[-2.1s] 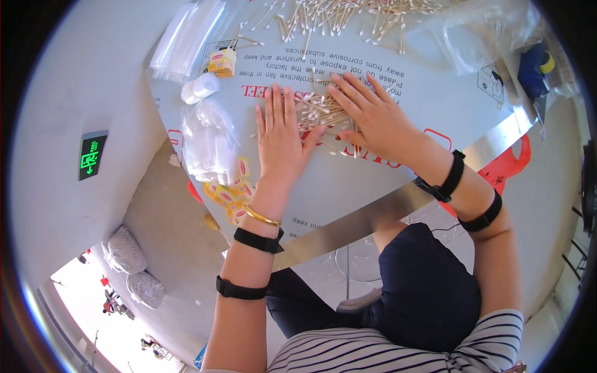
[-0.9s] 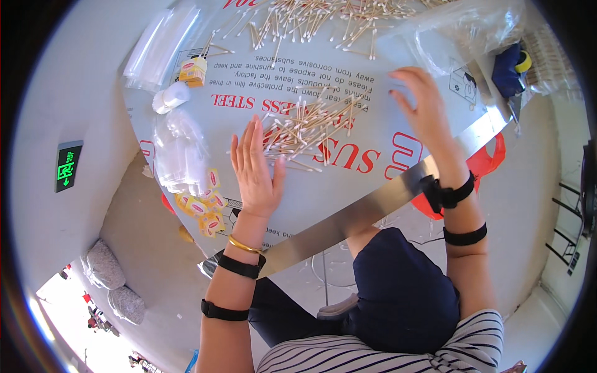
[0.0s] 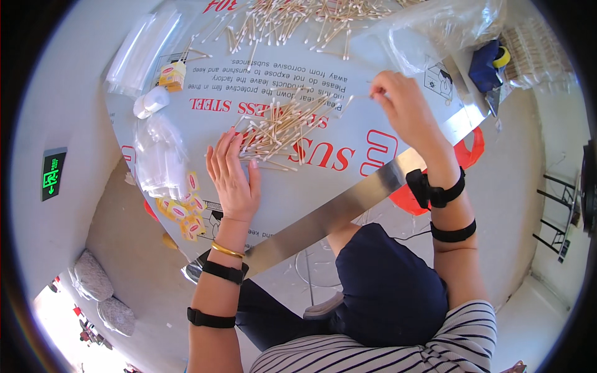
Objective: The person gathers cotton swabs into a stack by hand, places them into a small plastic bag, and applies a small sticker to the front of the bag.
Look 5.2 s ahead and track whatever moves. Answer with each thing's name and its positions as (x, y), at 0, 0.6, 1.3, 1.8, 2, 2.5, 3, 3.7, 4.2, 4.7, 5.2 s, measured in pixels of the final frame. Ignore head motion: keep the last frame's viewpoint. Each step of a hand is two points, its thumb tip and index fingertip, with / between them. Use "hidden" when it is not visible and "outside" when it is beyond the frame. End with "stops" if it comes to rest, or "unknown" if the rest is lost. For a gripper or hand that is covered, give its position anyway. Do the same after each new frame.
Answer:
bunch of wooden cotton swabs: (280, 129) (274, 131) (270, 132) (270, 131) (273, 129) (270, 132) (265, 129) (264, 131) (271, 136) (277, 130) (276, 133)
thin wooden swab stick: (356, 92) (381, 82) stops
left hand: (253, 159)/(239, 133) (237, 159)/(228, 135) (245, 171)/(218, 135) (231, 173)/(207, 141) (243, 171)/(225, 144) (249, 162)/(240, 139) (237, 149)/(229, 136) (248, 132)/(216, 103) (272, 156)/(245, 111) (293, 155)/(255, 99) (269, 122)/(242, 87)
right hand: (379, 93)/(379, 92) (318, 136)/(312, 95) (315, 140)/(310, 94) (286, 195)/(277, 171) (278, 187)/(277, 175) (286, 163)/(271, 138) (295, 153)/(279, 103) (292, 163)/(284, 110) (284, 170)/(275, 107) (300, 155)/(301, 99) unknown

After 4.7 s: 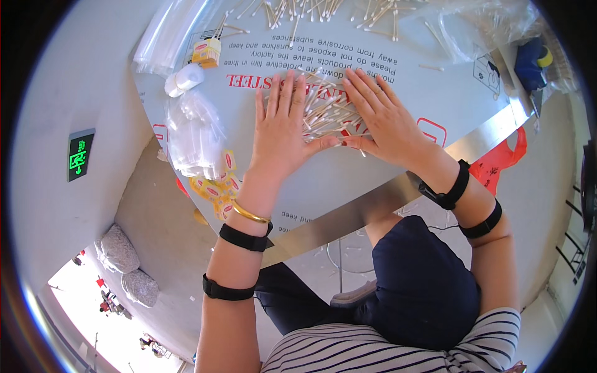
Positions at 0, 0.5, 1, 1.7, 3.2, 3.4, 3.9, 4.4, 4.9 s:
left hand: (337, 137)/(298, 77) (313, 101)/(284, 64) (319, 72)/(294, 41) (303, 94)/(310, 86) (335, 141)/(303, 95) (336, 117)/(299, 74) (319, 67)/(280, 39) (316, 80)/(291, 46) (307, 65)/(280, 40)

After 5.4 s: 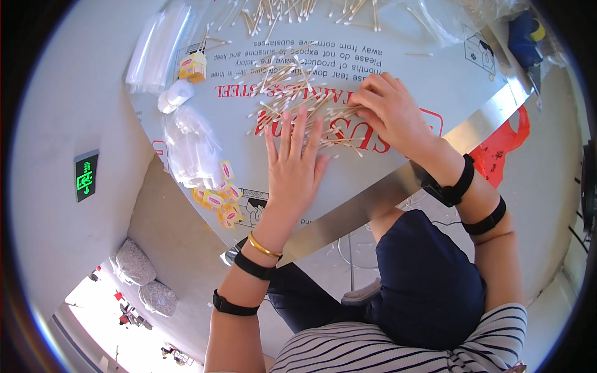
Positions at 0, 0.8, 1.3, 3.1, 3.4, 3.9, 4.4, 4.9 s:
bunch of wooden cotton swabs: (300, 108) (288, 92) (287, 97) (294, 102) (292, 104) (293, 105) (291, 97) (292, 96)
left hand: (326, 155)/(317, 115) (307, 102)/(299, 67) (320, 173)/(295, 121) (244, 125)/(248, 118) (259, 146)/(267, 132) (316, 157)/(304, 141) (340, 138)/(299, 94) unknown
right hand: (360, 113)/(354, 105) (343, 142)/(339, 135) (344, 140)/(340, 130) (334, 104)/(313, 92) (334, 105)/(317, 93) (345, 111)/(327, 94) (350, 114)/(336, 92) (353, 110)/(338, 87)

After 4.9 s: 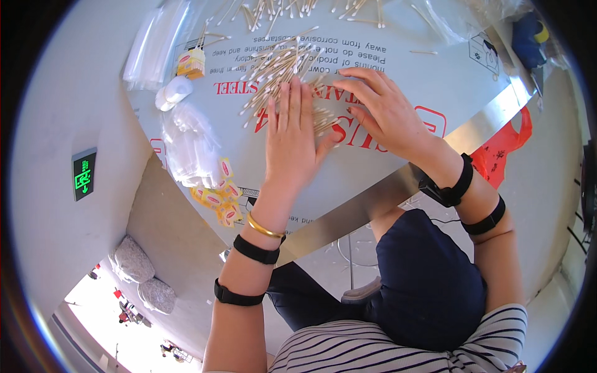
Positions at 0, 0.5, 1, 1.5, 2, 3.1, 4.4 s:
right hand: (356, 107)/(341, 84) (356, 110)/(336, 80) (346, 118)/(332, 79) (349, 108)/(336, 71) (351, 100)/(338, 67) (349, 95)/(334, 79) (347, 95)/(332, 84)

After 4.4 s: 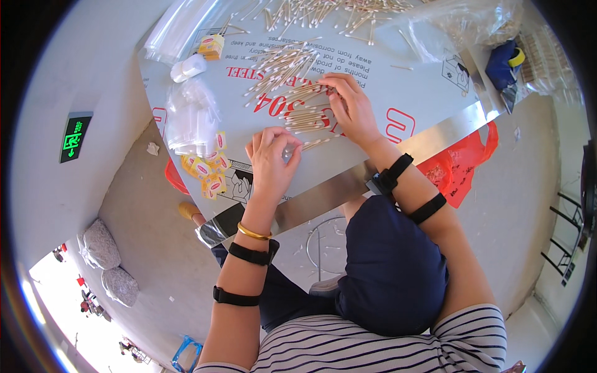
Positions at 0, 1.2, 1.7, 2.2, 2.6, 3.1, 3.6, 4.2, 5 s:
single wooden cotton swab: hidden hidden (310, 129) (325, 196) (391, 347) (464, 226) (435, 186) hidden hidden
left hand: (298, 149)/(297, 145) (302, 150)/(298, 144) (297, 143)/(289, 133) (305, 203)/(302, 206) (360, 341)/(366, 362) (389, 347)/(381, 341) (271, 287)/(266, 275) (260, 120)/(258, 112) (274, 121)/(267, 101)
right hand: (334, 93)/(323, 83) (331, 134)/(332, 130) (332, 127)/(333, 123) (355, 188)/(364, 182) (407, 335)/(426, 349) (470, 232)/(474, 232) (440, 184)/(440, 175) (356, 72)/(341, 64) (330, 89)/(320, 77)

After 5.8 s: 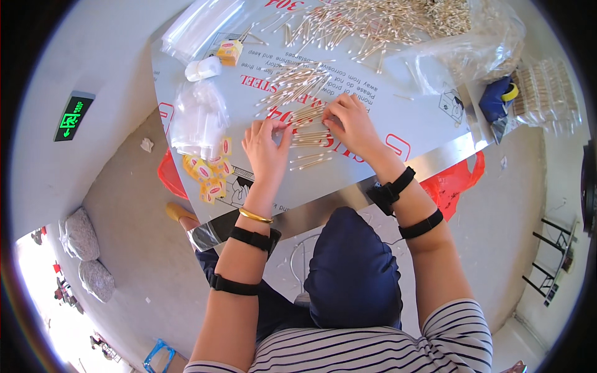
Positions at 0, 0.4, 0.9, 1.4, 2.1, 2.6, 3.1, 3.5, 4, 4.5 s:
left hand: (289, 131)/(283, 128) (290, 135)/(285, 133) (286, 132)/(283, 130) (289, 134)/(286, 130) (279, 135)/(275, 131) (294, 134)/(292, 131) (287, 131)/(285, 130) (290, 133)/(288, 129) (278, 130)/(278, 124) (275, 147)/(276, 134)
right hand: (329, 124)/(329, 120) (346, 117)/(345, 114) (340, 115)/(338, 112) (329, 116)/(328, 112) (304, 132)/(301, 125) (334, 125)/(334, 119) (341, 122)/(343, 118) (345, 126)/(346, 123) (313, 114)/(308, 106) (317, 124)/(304, 115)

